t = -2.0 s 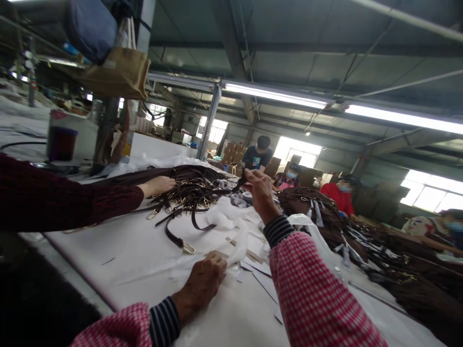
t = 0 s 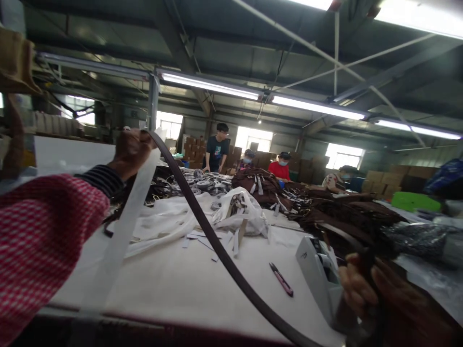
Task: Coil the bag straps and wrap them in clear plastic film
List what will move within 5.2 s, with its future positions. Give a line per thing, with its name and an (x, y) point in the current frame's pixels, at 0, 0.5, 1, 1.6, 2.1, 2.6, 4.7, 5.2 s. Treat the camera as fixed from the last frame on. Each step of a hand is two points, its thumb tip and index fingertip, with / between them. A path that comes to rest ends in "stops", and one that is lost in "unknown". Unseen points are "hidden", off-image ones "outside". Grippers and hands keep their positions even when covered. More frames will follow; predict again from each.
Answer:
dark brown bag strap with metal clasps: (217, 246) (203, 277) (249, 242) (255, 228) (274, 261) (294, 285) (294, 286) (291, 298)
long clear plastic film sleeve: (124, 227) (151, 234) (207, 231) (175, 254) outside outside outside outside
left hand: (168, 137)/(162, 143) (229, 149)/(216, 153) (264, 147)/(259, 155) (221, 219)/(215, 222) (228, 310)/(212, 328) (209, 345)/outside outside outside
right hand: (356, 266)/(341, 262) (292, 266)/(281, 269) (303, 301)/(302, 315) (257, 241)/(253, 242) (266, 292)/(264, 310) (248, 301)/(241, 321) outside (266, 342)/(255, 343)

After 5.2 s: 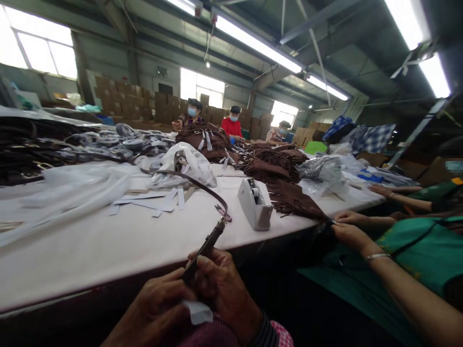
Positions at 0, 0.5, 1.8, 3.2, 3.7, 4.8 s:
dark brown bag strap with metal clasps: (221, 224) (202, 216) (184, 201) (197, 191) (186, 196) (156, 185)
long clear plastic film sleeve: (197, 312) (164, 295) (121, 334) hidden (88, 324) (120, 294)
left hand: (196, 300)/(197, 317) (162, 291)/(166, 301) (124, 327)/(120, 335) unknown
right hand: (197, 259)/(190, 263) (168, 256)/(171, 262) (174, 206)/(180, 207) (173, 204)/(179, 208) (173, 201)/(180, 203) (148, 189)/(153, 189)

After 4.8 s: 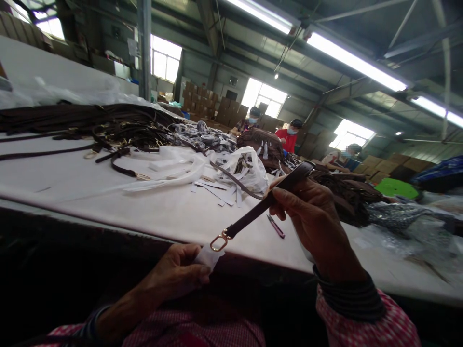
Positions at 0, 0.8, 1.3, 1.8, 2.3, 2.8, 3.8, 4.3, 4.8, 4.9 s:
dark brown bag strap with metal clasps: (279, 190) (272, 147) (263, 160) (225, 192) (205, 195) (214, 204) (229, 205) (226, 204) (238, 215) (236, 214)
long clear plastic film sleeve: (206, 258) (188, 221) (164, 229) (140, 237) (112, 261) (129, 258) (138, 263) (173, 235) (176, 243) (181, 243)
left hand: (213, 272)/(208, 270) (219, 199)/(216, 209) unknown
right hand: (272, 190)/(273, 192) (270, 142)/(270, 153) (249, 166)/(246, 165) (227, 184)/(213, 191) (199, 191)/(203, 196) (178, 218)/(187, 212) (203, 231)/(199, 226) (204, 214)/(203, 229) (207, 242)/(203, 235) (206, 242)/(202, 236)

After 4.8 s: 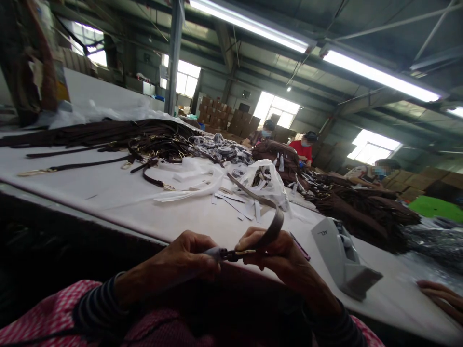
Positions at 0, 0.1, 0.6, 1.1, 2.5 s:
dark brown bag strap with metal clasps: (269, 234) (267, 234) (253, 217) (250, 210) (256, 203)
long clear plastic film sleeve: (206, 258) (212, 260) (189, 274) (193, 268) (204, 244)
left hand: (219, 265)/(222, 267) (222, 268)/(225, 269) (229, 253)/(226, 260) (228, 244)/(235, 240) (236, 206)/(231, 224)
right hand: (242, 262)/(237, 254) (241, 262)/(236, 255) (240, 222)/(236, 233) (236, 217)/(234, 225) (247, 199)/(234, 195)

